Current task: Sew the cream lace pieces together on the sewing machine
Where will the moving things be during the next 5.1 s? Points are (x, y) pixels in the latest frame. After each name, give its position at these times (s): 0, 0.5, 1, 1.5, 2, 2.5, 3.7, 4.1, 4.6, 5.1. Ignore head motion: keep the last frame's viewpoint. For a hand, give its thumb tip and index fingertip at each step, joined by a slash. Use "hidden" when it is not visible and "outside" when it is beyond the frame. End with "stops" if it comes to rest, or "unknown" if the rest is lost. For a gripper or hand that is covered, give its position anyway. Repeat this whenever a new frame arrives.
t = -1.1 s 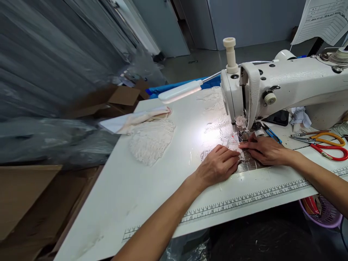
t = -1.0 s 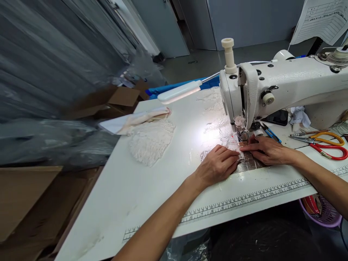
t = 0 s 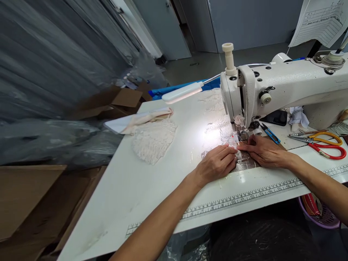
cream lace piece: (224, 141) (224, 142) (225, 142) (225, 144) (226, 143) (224, 154) (229, 142) (227, 141) (225, 135) (225, 134)
left hand: (236, 157)/(237, 159) (236, 159)/(238, 160) (237, 160)/(238, 161) (233, 154)/(230, 152) (236, 160)/(236, 150) (233, 145)/(230, 143) (237, 161)/(239, 149) (237, 156)/(237, 148) (236, 150)/(240, 143) (236, 150)/(239, 141)
right hand: (248, 152)/(237, 150) (247, 152)/(237, 148) (250, 153)/(237, 149) (250, 160)/(237, 159) (250, 160)/(237, 159) (250, 159)/(237, 158) (249, 158)/(237, 158) (249, 158)/(237, 157) (248, 155)/(237, 152) (250, 154)/(239, 152)

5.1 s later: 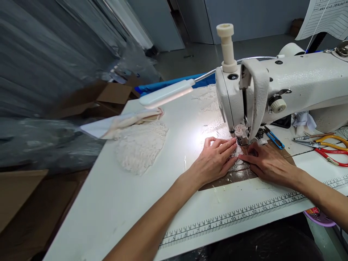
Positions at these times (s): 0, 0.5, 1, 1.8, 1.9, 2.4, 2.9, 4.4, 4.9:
cream lace piece: (224, 138) (223, 137) (220, 134) (222, 136) (222, 135) (221, 134) (220, 132) (221, 135) (220, 137)
left hand: (237, 158)/(240, 147) (237, 157)/(240, 147) (237, 157)/(239, 146) (238, 159)/(240, 155) (238, 158)/(240, 153) (237, 153)/(238, 146) (236, 151)/(236, 144) (238, 153)/(238, 154) (237, 156)/(241, 157)
right hand: (251, 161)/(239, 159) (248, 160)/(238, 159) (250, 160)/(237, 157) (250, 158)/(238, 157) (250, 158)/(238, 156) (247, 155)/(238, 150) (254, 149)/(248, 149) (251, 155)/(239, 151) (269, 133)/(269, 129)

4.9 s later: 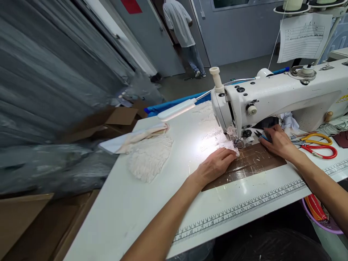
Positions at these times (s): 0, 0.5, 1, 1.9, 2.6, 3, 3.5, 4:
cream lace piece: (217, 142) (216, 135) (214, 134) (215, 140) stops
blue thread snips: (265, 135) (261, 153) (238, 149) hidden (272, 132) stops
left hand: (233, 157)/(237, 158) (236, 150)/(231, 145) (233, 148)/(227, 142) (234, 158)/(235, 156) (234, 154)/(235, 155) (233, 154)/(235, 155) (233, 155)/(236, 157) (233, 161)/(237, 159)
right hand: (260, 136)/(260, 133) (256, 153)/(257, 153) (235, 147)/(240, 147) (253, 142)/(256, 138) (245, 153)/(238, 153) (247, 153)/(239, 154) (245, 156)/(235, 155) (245, 157)/(235, 156)

